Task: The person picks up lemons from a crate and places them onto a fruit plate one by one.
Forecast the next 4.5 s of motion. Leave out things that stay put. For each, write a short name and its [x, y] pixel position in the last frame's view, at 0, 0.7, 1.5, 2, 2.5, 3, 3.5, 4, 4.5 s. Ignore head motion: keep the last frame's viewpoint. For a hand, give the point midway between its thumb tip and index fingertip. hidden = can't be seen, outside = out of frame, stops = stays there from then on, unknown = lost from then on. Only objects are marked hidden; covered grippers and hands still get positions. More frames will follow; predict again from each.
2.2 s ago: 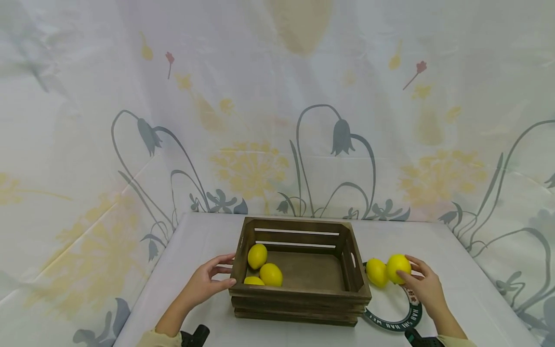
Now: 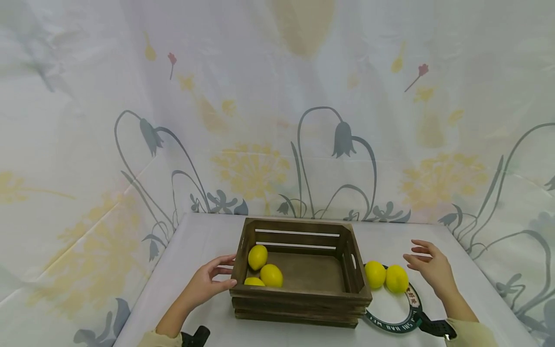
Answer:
right hand: [408, 246] [396, 229] [374, 216] [359, 212] [343, 210] [329, 211] [318, 211] [299, 218] [290, 226]

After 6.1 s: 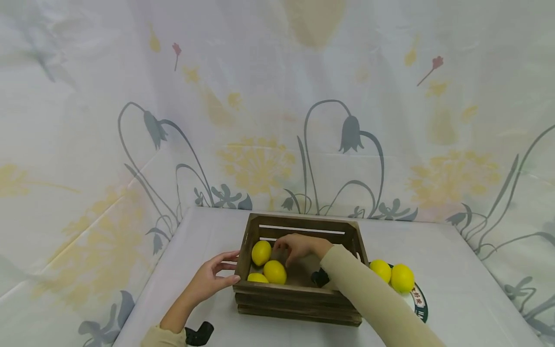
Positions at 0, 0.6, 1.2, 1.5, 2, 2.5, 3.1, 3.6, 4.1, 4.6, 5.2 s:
yellow lemon: [275, 273] [276, 272] [286, 271] [287, 269] [279, 263] [273, 249] [270, 235] [273, 219] [284, 209] [303, 205] [321, 209]
right hand: [282, 258] [278, 270] [283, 269] [286, 269] [278, 261] [274, 246] [273, 232] [277, 217] [290, 207] [308, 204] [327, 208]

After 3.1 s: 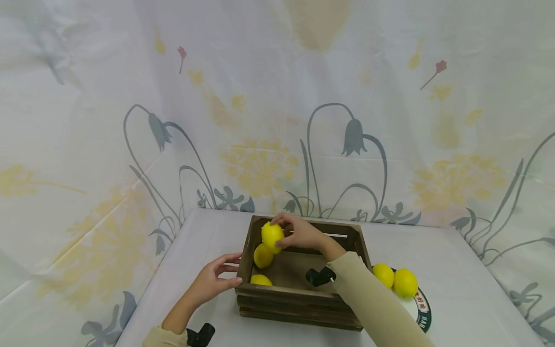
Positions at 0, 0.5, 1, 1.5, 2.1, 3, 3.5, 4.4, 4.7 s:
yellow lemon: [272, 237] [275, 222] [287, 211] [305, 208] [323, 212] [347, 224] [357, 232] [377, 244] [382, 248]
right hand: [275, 234] [279, 219] [293, 209] [311, 207] [330, 211] [353, 223] [362, 232] [382, 242] [388, 246]

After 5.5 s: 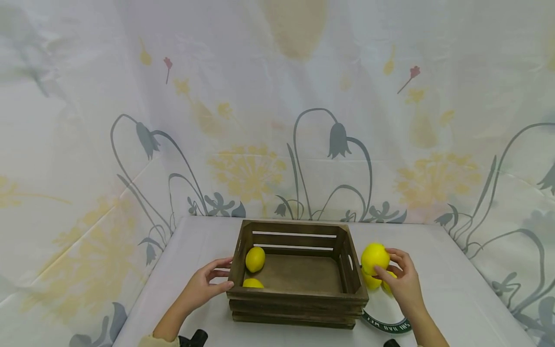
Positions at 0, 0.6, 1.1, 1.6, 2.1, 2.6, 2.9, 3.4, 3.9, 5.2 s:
yellow lemon: [376, 259] [371, 276] [367, 290] stops
right hand: [380, 258] [374, 270] [369, 285] [373, 287] [384, 278] [388, 263] [387, 256] [382, 243] [373, 234] [338, 220]

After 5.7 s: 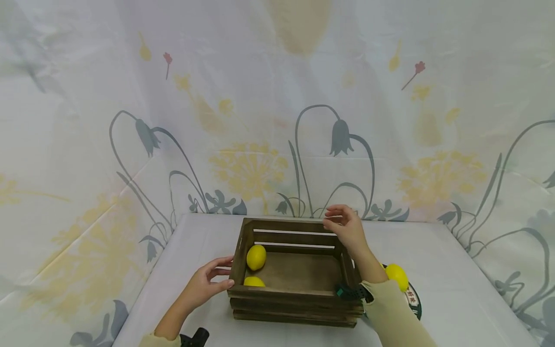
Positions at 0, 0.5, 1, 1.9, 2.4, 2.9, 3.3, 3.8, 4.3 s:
yellow lemon: [256, 257] [256, 257] [256, 257] [256, 257] [256, 257] [256, 258] [268, 262] [278, 267] [266, 254]
right hand: [327, 215] [314, 213] [300, 212] [269, 224] [262, 241] [264, 252] [266, 259] [279, 264] [267, 251]

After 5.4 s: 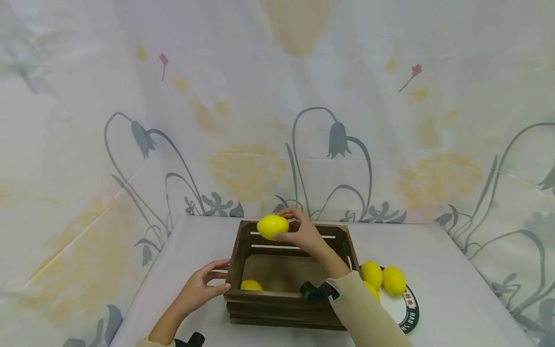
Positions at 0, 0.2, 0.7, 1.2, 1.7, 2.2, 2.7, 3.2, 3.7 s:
yellow lemon: [272, 227] [279, 225] [294, 223] [310, 224] [324, 227] [338, 231] [348, 239] [359, 246] [366, 254]
right hand: [277, 225] [285, 223] [300, 223] [316, 224] [329, 226] [343, 230] [353, 237] [364, 244] [371, 251]

